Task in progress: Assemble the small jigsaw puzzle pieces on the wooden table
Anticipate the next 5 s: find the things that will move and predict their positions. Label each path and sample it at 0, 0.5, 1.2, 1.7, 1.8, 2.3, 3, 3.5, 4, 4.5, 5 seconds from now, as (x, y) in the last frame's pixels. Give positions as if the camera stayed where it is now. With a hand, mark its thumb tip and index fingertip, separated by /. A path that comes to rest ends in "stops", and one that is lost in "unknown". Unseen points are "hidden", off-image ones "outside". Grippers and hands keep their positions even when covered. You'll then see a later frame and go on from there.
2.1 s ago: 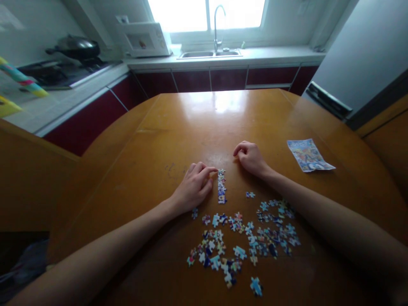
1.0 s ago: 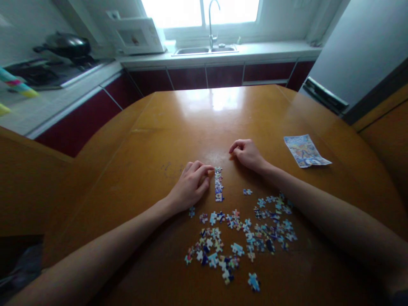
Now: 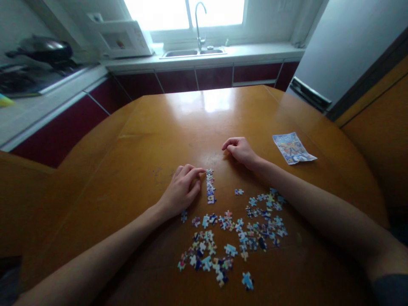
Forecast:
right hand: (229, 149)/(222, 150) (230, 141)/(228, 138) (231, 133)/(228, 134) (273, 176)/(266, 179) (275, 183)/(268, 186) (273, 195)/(274, 201) (271, 185)/(279, 191) (266, 168)/(262, 166) stops

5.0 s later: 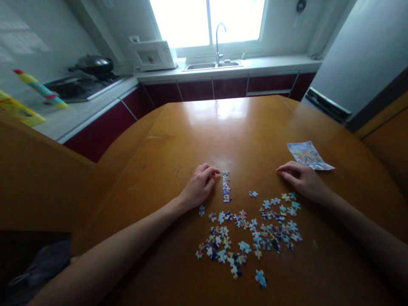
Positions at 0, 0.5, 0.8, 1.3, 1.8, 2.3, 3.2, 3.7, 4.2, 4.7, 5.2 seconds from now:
light blue jigsaw piece: (291, 211) (291, 211) (291, 211) (291, 211) (291, 211) (291, 211) (291, 211) (290, 208) (280, 175) (226, 160) (225, 170)
left hand: (213, 177)/(220, 176) (213, 178)/(220, 176) (213, 177)/(220, 176) (214, 177)/(220, 176) (215, 176)/(220, 175) (215, 176)/(219, 175) (216, 176)/(219, 175) (216, 176)/(220, 175) (216, 177)/(222, 176) (220, 183)/(229, 177) (219, 185)/(229, 179)
right hand: (281, 173)/(278, 173) (281, 173)/(278, 174) (281, 172)/(278, 173) (281, 173)/(278, 173) (281, 172)/(278, 173) (281, 172)/(277, 173) (282, 171)/(277, 172) (292, 212)/(292, 212) (282, 177)/(279, 176) (226, 160)/(227, 160) (224, 166)/(223, 168)

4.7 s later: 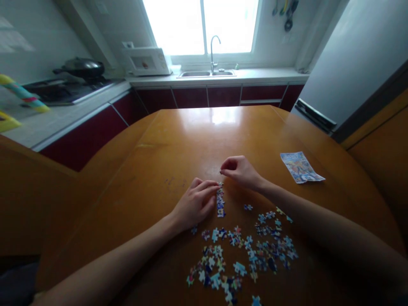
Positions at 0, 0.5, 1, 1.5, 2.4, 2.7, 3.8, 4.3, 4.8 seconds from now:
light blue jigsaw piece: (221, 172) (219, 182) stops
right hand: (221, 173)/(221, 173) (219, 178)/(217, 180) (219, 179)/(218, 181) (220, 179)/(219, 182) (225, 164)/(223, 167) (225, 162)/(225, 165) stops

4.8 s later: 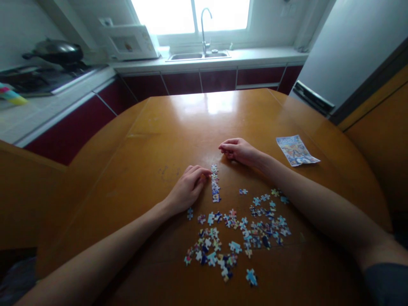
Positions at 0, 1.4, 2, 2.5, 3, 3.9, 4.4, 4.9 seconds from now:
right hand: (220, 147)/(221, 150) (222, 150)/(219, 146) (243, 128)/(237, 126) (267, 159)/(266, 159) (266, 167)/(265, 168) (265, 169)/(265, 167) (260, 169)/(257, 169) (244, 189)/(245, 195)

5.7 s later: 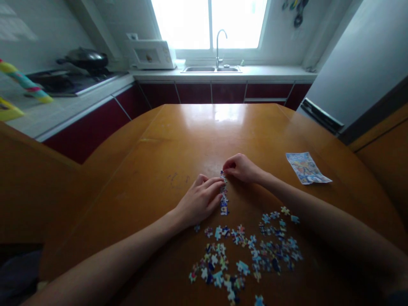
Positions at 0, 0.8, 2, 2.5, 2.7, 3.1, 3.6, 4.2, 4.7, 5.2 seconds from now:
left hand: (222, 195)/(227, 185) (221, 190)/(228, 183) (217, 187)/(227, 179) (210, 184)/(220, 176) (211, 184)/(219, 179) stops
right hand: (226, 171)/(223, 174) (226, 172)/(222, 175) (265, 180)/(265, 182) (266, 180)/(265, 183) (269, 178)/(267, 179) (266, 179)/(264, 180) stops

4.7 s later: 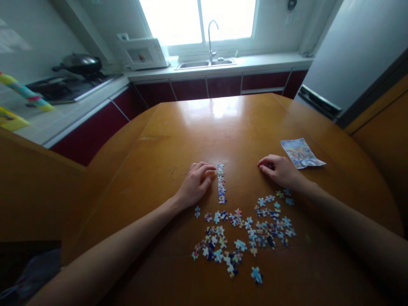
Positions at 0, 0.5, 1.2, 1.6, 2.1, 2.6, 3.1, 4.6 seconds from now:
pale multicolored jigsaw piece: (277, 206) (277, 206) (277, 206) (277, 206) (277, 206) (277, 206) (274, 200) (265, 179)
right hand: (261, 167)/(259, 169) (261, 167)/(258, 168) (261, 167)/(258, 168) (261, 168)/(258, 168) (277, 187)/(272, 191) (284, 201)/(278, 204) (280, 202)/(280, 206) (269, 181)/(266, 181)

